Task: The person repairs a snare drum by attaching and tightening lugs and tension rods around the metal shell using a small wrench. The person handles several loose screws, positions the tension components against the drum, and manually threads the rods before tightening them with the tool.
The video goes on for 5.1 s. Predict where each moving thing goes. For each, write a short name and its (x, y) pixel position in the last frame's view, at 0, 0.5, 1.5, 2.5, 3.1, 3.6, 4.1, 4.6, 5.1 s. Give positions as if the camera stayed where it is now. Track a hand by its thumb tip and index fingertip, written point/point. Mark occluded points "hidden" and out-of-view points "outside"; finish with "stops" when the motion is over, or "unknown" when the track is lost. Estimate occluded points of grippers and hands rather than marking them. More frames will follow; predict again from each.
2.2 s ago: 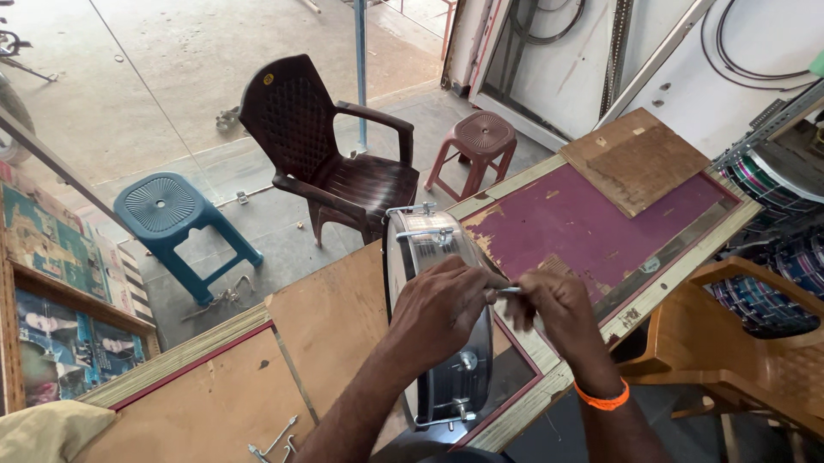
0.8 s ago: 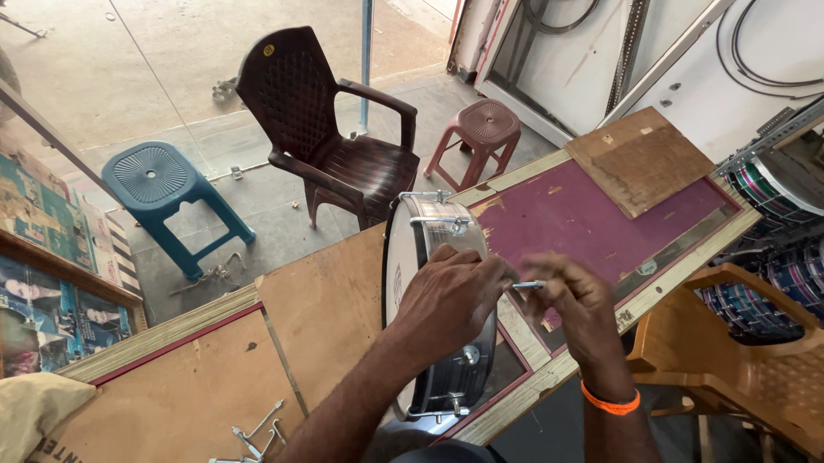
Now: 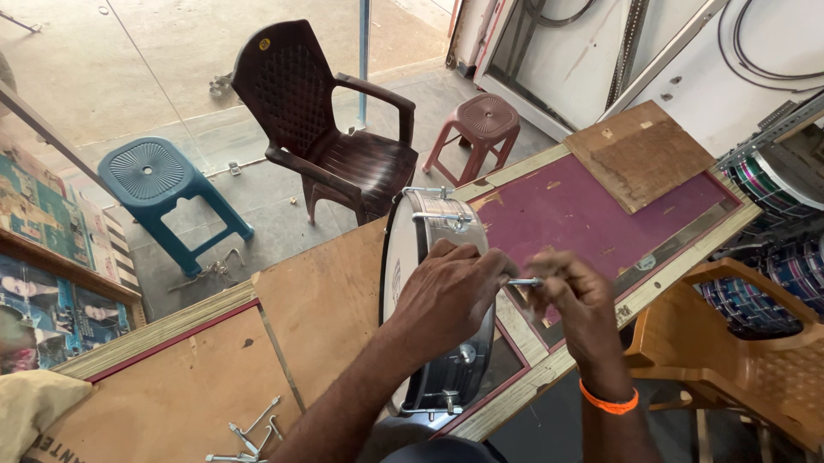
metal snare drum: (436, 300) (436, 298) (442, 304) (461, 310) (467, 314) (435, 305) (425, 278) stops
hooked metal tension rod: (514, 282) (510, 283) (517, 284) (491, 294) (494, 272) (464, 236) (392, 193) (386, 273) (395, 250)
left hand: (499, 286)/(501, 278) (494, 283)/(502, 272) (496, 283)/(504, 274) (492, 288)/(502, 274) (488, 265)/(496, 262) (439, 247)/(457, 233) (373, 220)/(364, 189) (363, 295)/(365, 281) (368, 266)/(373, 251)
right hand: (539, 279)/(537, 278) (536, 276)/(523, 282) (535, 287)/(534, 279) (508, 298)/(501, 297) (512, 280)/(499, 271) (453, 340)/(453, 306) (450, 312)/(457, 293) (453, 302)/(460, 283) (453, 323)/(460, 303)

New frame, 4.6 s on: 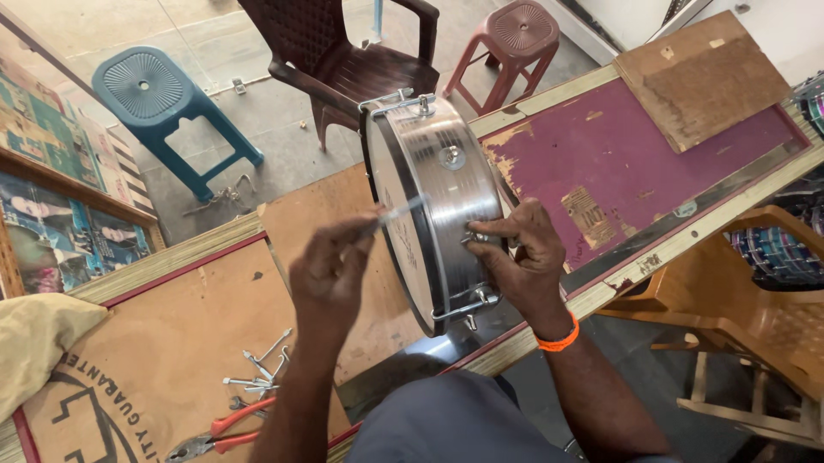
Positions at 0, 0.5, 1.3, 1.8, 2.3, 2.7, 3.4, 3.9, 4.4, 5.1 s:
metal snare drum: (434, 212) (435, 217) (437, 223) (429, 228) (427, 227) (429, 230) (427, 232) (428, 237) (434, 247) (435, 251)
hooked metal tension rod: (393, 213) (403, 188) (428, 191) (415, 200) (410, 195) (410, 202) (410, 207) (415, 210) (417, 214) (423, 218)
left hand: (367, 237)/(370, 221) (372, 205)/(377, 189) (397, 202)/(404, 186) (376, 218)/(372, 195) (392, 234)/(367, 186) (392, 240)/(365, 188) (393, 245)/(366, 193) (392, 244)/(368, 195) (395, 249)/(370, 202) (399, 253)/(376, 205)
right hand: (467, 246)/(476, 225) (466, 269)/(476, 248) (462, 282)/(471, 258) (454, 286)/(463, 263) (512, 254)/(491, 215) (501, 212)/(498, 196) (451, 219)/(447, 194) (452, 227)/(446, 198) (448, 226)/(459, 206) (452, 231)/(467, 212)

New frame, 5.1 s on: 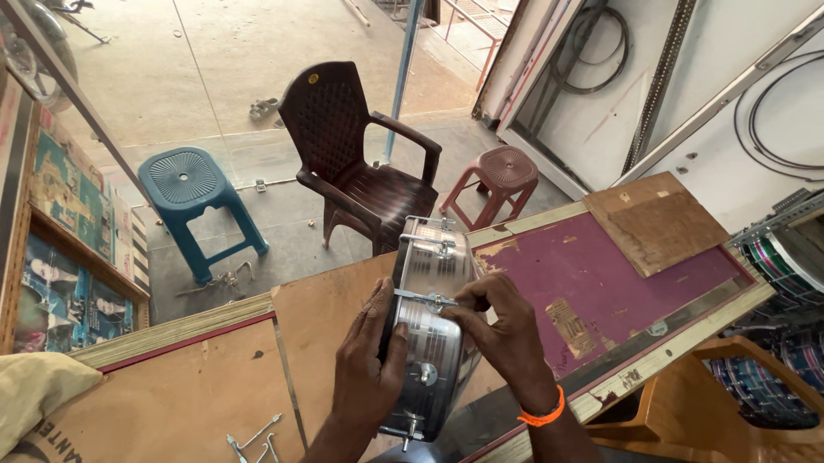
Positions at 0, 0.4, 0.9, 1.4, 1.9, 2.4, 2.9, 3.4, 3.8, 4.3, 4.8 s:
metal snare drum: (429, 328) (427, 327) (427, 322) (425, 309) (424, 308) (424, 306) (424, 306) (423, 306) (425, 310) stops
right hand: (445, 312)/(459, 298) (440, 327)/(456, 298) (457, 315)/(457, 296) (491, 297)/(458, 289) (492, 296)/(455, 286) (496, 297)/(457, 281) (489, 296)/(453, 282) (475, 298)/(449, 284) (443, 303)/(456, 290) (432, 311)/(446, 287) (441, 302)/(454, 291)

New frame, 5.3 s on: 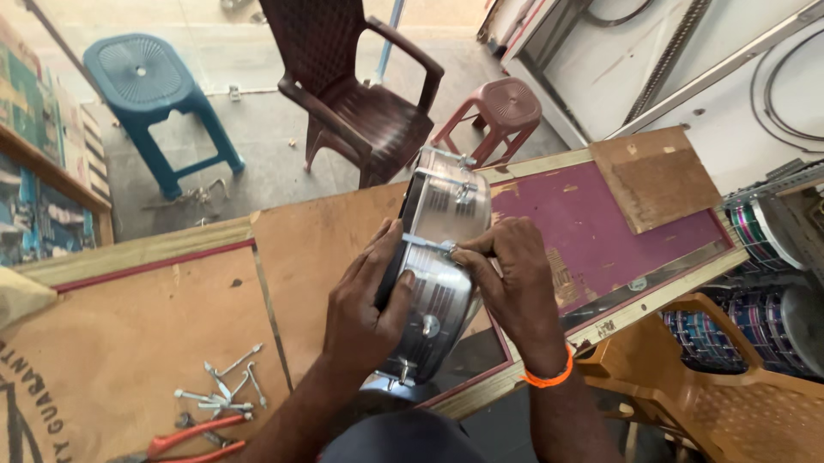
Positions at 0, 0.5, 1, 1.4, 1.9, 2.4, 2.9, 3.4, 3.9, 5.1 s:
metal snare drum: (438, 268) (436, 273) (437, 273) (434, 263) (436, 260) (437, 261) (430, 259) (422, 269) (401, 270) (406, 284)
hooked metal tension rod: (429, 244) (433, 244) (434, 243) (427, 238) (430, 231) (432, 235) (418, 232) (421, 226) (383, 196) (383, 196)
left hand: (405, 275)/(394, 222) (404, 275)/(393, 226) (404, 271)/(394, 222) (404, 268)/(396, 219) (416, 267)/(395, 212) (414, 267)/(398, 213) (409, 267)/(391, 216) (382, 319)/(368, 324) (391, 295)/(390, 304) (402, 328)/(399, 349)
right hand: (454, 255)/(468, 250) (449, 266)/(465, 248) (448, 264)/(462, 241) (449, 255)/(464, 247) (459, 244)/(467, 227) (453, 254)/(462, 228) (458, 243)/(470, 236) (459, 228)/(465, 221) (441, 300)/(442, 266) (412, 229)/(406, 219)

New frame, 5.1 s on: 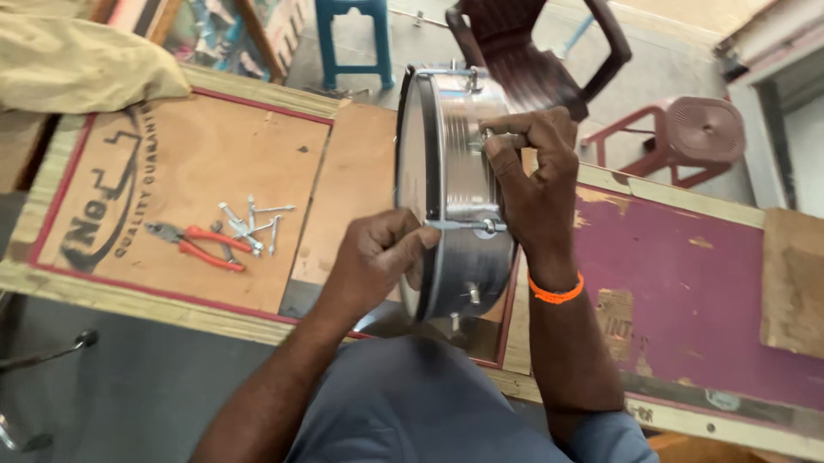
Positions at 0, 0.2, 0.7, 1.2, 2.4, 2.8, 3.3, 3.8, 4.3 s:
metal snare drum: (457, 195) (459, 200) (454, 191) (456, 188) (444, 199) (441, 207) (442, 213) (466, 223) (449, 207)
hooked metal tension rod: (237, 223) (237, 223) (237, 223) (237, 223) (237, 223) (237, 223) (263, 202) (288, 183) (482, 240)
left hand: (433, 235)/(421, 254) (432, 228)/(415, 189) (426, 253)/(418, 195) (422, 255)/(414, 202) (424, 272)/(411, 212) (298, 267)/(297, 258) (286, 213)/(284, 209) (282, 197)/(279, 195) (469, 248)/(485, 228)
right hand: (489, 144)/(489, 132) (506, 149)/(507, 141) (500, 197)/(528, 166) (478, 247)/(497, 232) (471, 251)/(499, 212) (467, 246)/(489, 220) (467, 247)/(476, 223) (436, 258)/(467, 198) (502, 242)/(496, 242)

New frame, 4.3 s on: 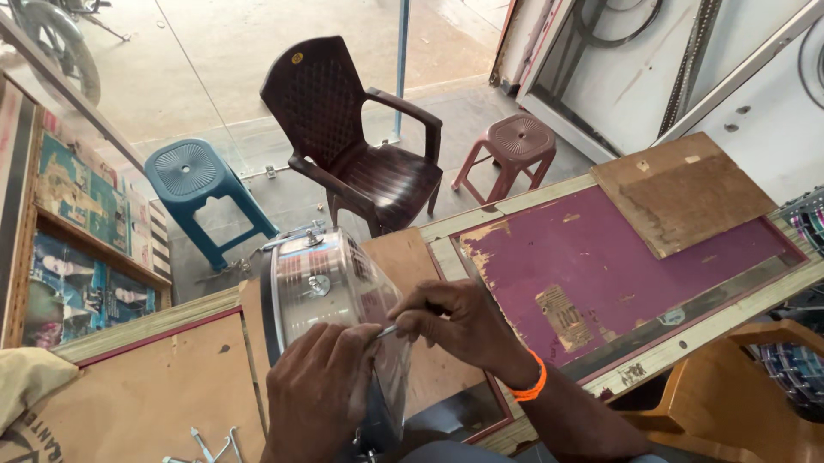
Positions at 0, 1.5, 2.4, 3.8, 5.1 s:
metal snare drum: (335, 332) (351, 316) (359, 319) stops
hooked metal tension rod: (382, 334) (413, 324) (414, 328) (417, 330) (431, 320)
left hand: (375, 350)/(372, 328) (390, 347)/(389, 336) (401, 339)/(395, 335) (399, 340)/(395, 339) (406, 336)/(400, 334)
right hand: (403, 320)/(400, 322) (428, 335)/(424, 312) (424, 317)/(423, 318) (429, 329)/(426, 322) (442, 308)/(438, 308)

